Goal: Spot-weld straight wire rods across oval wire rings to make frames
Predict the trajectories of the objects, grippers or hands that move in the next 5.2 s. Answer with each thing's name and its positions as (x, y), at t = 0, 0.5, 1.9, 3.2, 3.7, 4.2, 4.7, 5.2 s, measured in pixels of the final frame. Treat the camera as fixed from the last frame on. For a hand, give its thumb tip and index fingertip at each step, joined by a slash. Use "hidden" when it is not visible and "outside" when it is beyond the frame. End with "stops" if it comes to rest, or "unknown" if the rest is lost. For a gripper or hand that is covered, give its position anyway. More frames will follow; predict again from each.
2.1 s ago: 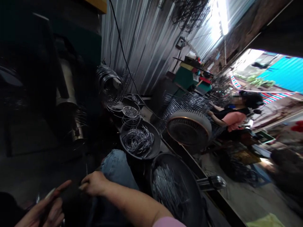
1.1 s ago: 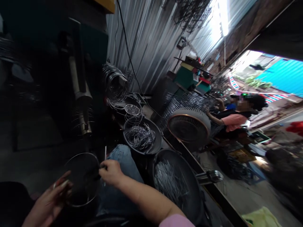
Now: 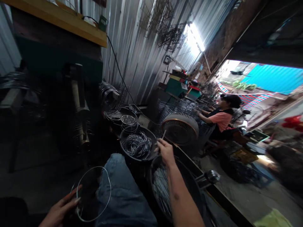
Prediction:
oval wire ring: (94, 194) (96, 198) (95, 185) (94, 165) (95, 159) (96, 152) stops
oval wire ring: (73, 189) (76, 190) (74, 192) (74, 180) (75, 172) (76, 163) (75, 158) (54, 176)
pair of straight wire rods: (162, 138) (140, 154) (94, 193) (88, 168) (88, 161) (88, 154) (85, 151) (85, 152)
left hand: (81, 200)/(83, 188) (83, 200)/(84, 191) (81, 189)/(82, 187) (81, 183)/(82, 174) (81, 175)/(84, 168) (83, 166)/(85, 160) (82, 161)/(84, 155) (70, 163)/(77, 161)
right hand: (157, 142)/(156, 140) (137, 157)/(135, 155) (93, 221)/(90, 202) (92, 197)/(83, 188) (94, 189)/(83, 180) (94, 178)/(86, 170) (92, 172)/(84, 166) (91, 174)/(84, 167)

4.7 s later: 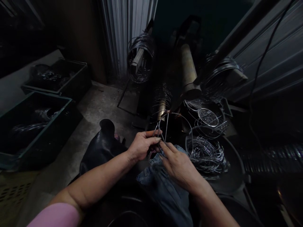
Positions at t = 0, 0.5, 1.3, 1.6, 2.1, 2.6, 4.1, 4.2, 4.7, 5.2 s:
oval wire ring: (175, 134) (174, 135) (175, 136) (174, 135) (170, 139) (156, 141) (158, 133) (158, 133) (142, 150) (155, 145)
oval wire ring: (156, 131) (138, 133) (144, 126) (146, 125) (144, 128) (129, 131) (130, 124) (130, 124) (122, 143) (130, 126)
pair of straight wire rods: (165, 129) (165, 130) (165, 130) (165, 130) (166, 136) (155, 137) (158, 129) (157, 129) (157, 136) (156, 142)
left hand: (161, 139)/(163, 133) (150, 130)/(154, 132) (161, 137)/(162, 134) (161, 137)/(162, 134) (155, 137)/(157, 133) (141, 140)/(144, 136) (143, 131)/(145, 128) (142, 131)/(145, 129) (119, 129)/(134, 135) (141, 130)/(145, 129)
right hand: (163, 155)/(158, 142) (162, 156)/(158, 142) (160, 154)/(156, 141) (161, 154)/(156, 141) (158, 167)/(161, 145) (158, 168)/(156, 147) (160, 156)/(160, 139) (162, 158)/(160, 140) (137, 136)/(140, 138) (169, 136)/(167, 139)

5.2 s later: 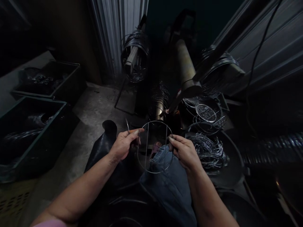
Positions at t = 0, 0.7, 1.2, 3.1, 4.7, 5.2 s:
oval wire ring: (155, 147) (161, 137) (162, 136) (165, 126) hidden hidden
oval wire ring: (128, 129) (135, 120) (134, 120) (126, 148) hidden hidden
pair of straight wire rods: (156, 144) (161, 134) (161, 133) (165, 126) hidden hidden
left hand: (140, 133)/(144, 130) (147, 125)/(148, 122) (147, 124)/(148, 121) (135, 136)/(134, 129) unknown
right hand: (169, 137)/(168, 140) (169, 124)/(171, 131) (169, 122)/(170, 128) (167, 123)/(171, 120) (252, 208)/(253, 209) unknown

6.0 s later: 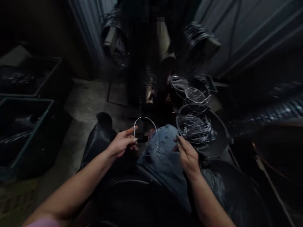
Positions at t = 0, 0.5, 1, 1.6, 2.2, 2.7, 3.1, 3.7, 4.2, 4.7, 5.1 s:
oval wire ring: (146, 136) (151, 129) (156, 121) (160, 115) (160, 113) (160, 111) (159, 111) (138, 125) (139, 124) (142, 116) (143, 113)
bunch of straight wire rods: (179, 137) (139, 128) (142, 122) (144, 115) (145, 112) (144, 111) (145, 110) (137, 123) (136, 124) (140, 118) (142, 113)
left hand: (138, 139)/(137, 127) (139, 137)/(141, 124) (143, 129)/(146, 118) (145, 121)/(148, 109) (146, 119)/(149, 108) (146, 118)/(148, 106) (145, 118)/(148, 108) (123, 130)/(127, 119) (123, 127)/(127, 116) (126, 118)/(130, 109) (127, 116)/(131, 106)
right hand: (177, 145)/(175, 136) (143, 154)/(139, 139) (147, 145)/(141, 132) (151, 137)/(145, 125) (151, 134)/(145, 123) (150, 132)/(145, 122) (151, 134)/(146, 121) (145, 148)/(140, 135) (146, 147)/(142, 134) (148, 138)/(145, 127) (150, 133)/(146, 122)

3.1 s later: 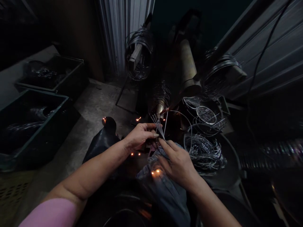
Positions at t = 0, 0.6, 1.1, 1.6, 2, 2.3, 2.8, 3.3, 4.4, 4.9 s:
oval wire ring: (175, 132) (150, 142) (151, 141) (155, 133) (157, 131) (157, 131) (140, 151) (153, 145) (158, 134) (166, 138)
bunch of straight wire rods: (159, 127) (149, 139) (147, 139) (152, 134) (155, 130) (156, 132) (129, 120) (168, 128) (174, 121) (185, 127)
left hand: (159, 137)/(163, 126) (134, 145)/(139, 133) (134, 142)/(140, 130) (139, 134)/(144, 124) (141, 131)/(146, 121) (137, 127)/(141, 123) (130, 142)/(134, 139) (140, 137)/(142, 133) (148, 125)/(149, 122) (163, 127)/(161, 123)
right hand: (162, 155)/(159, 140) (154, 169)/(150, 153) (154, 167)/(152, 152) (159, 158)/(156, 144) (162, 153)/(158, 140) (165, 160)/(160, 146) (139, 133)/(142, 135) (164, 137)/(165, 142) (173, 129)/(172, 130) (183, 136)/(181, 136)

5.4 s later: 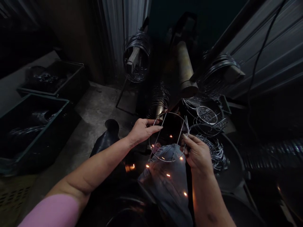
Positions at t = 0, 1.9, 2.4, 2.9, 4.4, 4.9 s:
left hand: (162, 127)/(161, 123) (151, 44)/(146, 28) (150, 48)/(147, 36) (132, 29)/(132, 30) (131, 174)/(133, 159) (116, 178)/(124, 154)

